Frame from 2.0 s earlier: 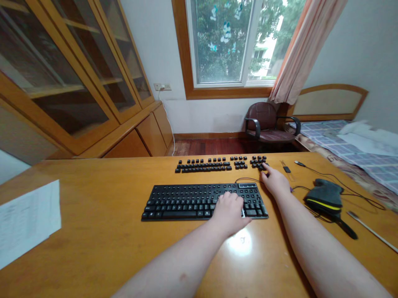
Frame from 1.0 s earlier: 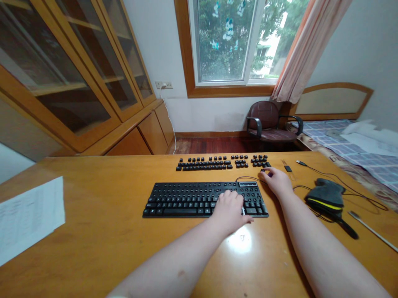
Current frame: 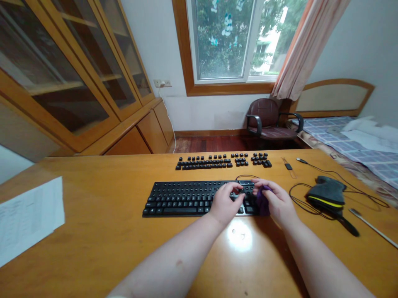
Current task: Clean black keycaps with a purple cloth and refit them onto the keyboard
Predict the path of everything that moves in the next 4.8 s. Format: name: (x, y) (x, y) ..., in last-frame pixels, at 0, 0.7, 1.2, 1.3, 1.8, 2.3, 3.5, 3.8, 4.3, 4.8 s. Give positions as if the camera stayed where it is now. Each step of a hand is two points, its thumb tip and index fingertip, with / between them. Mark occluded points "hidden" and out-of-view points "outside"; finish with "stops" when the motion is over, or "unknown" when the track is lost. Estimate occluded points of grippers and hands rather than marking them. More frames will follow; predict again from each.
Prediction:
purple cloth: (262, 199) (251, 198) (247, 204) (247, 204) (247, 202) (248, 203) (247, 203) (249, 204) (248, 202) (247, 200)
right hand: (261, 188)/(254, 185) (256, 189)/(251, 192) (248, 198)/(245, 194) (249, 197)/(247, 199) (247, 196)/(245, 192) (247, 193)/(242, 191) (242, 199)/(246, 197) (246, 193)/(244, 195) (247, 195)/(243, 189) (246, 197)/(244, 188)

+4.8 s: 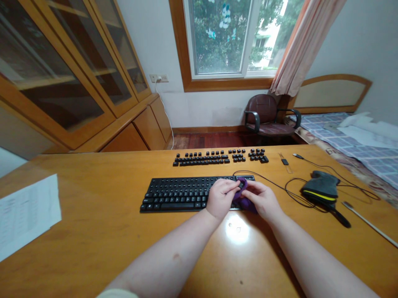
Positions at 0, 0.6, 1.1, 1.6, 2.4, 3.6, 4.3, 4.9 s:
purple cloth: (243, 195) (244, 195) (243, 199) (241, 200) (242, 201) (242, 200) (282, 191) (259, 194)
left hand: (238, 189)/(242, 184) (239, 189)/(238, 188) (242, 191)/(241, 182) (239, 189)/(242, 188) (241, 191)/(244, 186) (243, 192)/(241, 185) (241, 189)/(241, 182) (248, 198)/(242, 191)
right hand: (242, 192)/(241, 184) (249, 187)/(247, 183) (246, 190)/(246, 184) (245, 193)/(245, 190) (246, 193)/(244, 190) (249, 186)/(247, 185) (286, 178)/(279, 172) (248, 195)/(244, 190)

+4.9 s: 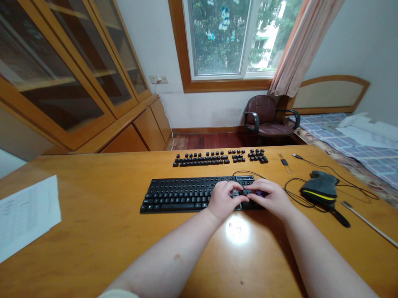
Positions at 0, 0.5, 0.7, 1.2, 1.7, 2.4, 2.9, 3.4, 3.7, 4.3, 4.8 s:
purple cloth: (259, 194) (259, 188) (257, 188) (256, 188) (256, 190) (254, 190) (268, 180) hidden hidden hidden (272, 204)
black keycap: (261, 161) (261, 161) (261, 161) (261, 161) (261, 161) (261, 161) (261, 161) (262, 161) (263, 161) (265, 164) (251, 175)
left hand: (248, 199)/(242, 191) (248, 213)/(242, 193) (247, 210)/(240, 193) (245, 210)/(239, 194) (250, 212)/(243, 188) (247, 210)/(246, 197) (247, 208)/(243, 190) (248, 209)/(244, 192) (248, 209)/(244, 192) (249, 210)/(244, 189) (246, 196)/(244, 180)
right hand: (248, 196)/(244, 191) (251, 190)/(249, 187) (251, 189)/(248, 187) (249, 191)/(246, 188) (249, 192)/(246, 191) (247, 192)/(248, 194) (260, 176)/(259, 175) (262, 165)/(264, 157) (261, 165)/(263, 160) (261, 167)/(263, 165) (250, 180)/(249, 178)

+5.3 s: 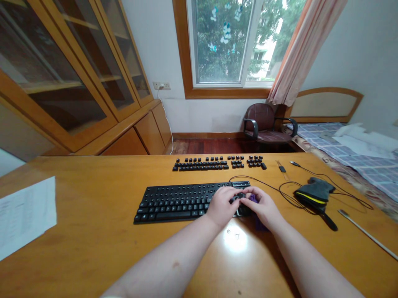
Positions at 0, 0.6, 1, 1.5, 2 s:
purple cloth: (257, 211) (258, 207) (252, 208) (251, 209) (248, 214)
left hand: (240, 199)/(243, 190) (239, 195)/(240, 188) (245, 205)/(247, 198) stops
right hand: (244, 198)/(245, 193) (259, 186)/(259, 180) (253, 190)/(254, 191) (249, 197)/(253, 184) (247, 197)/(244, 194)

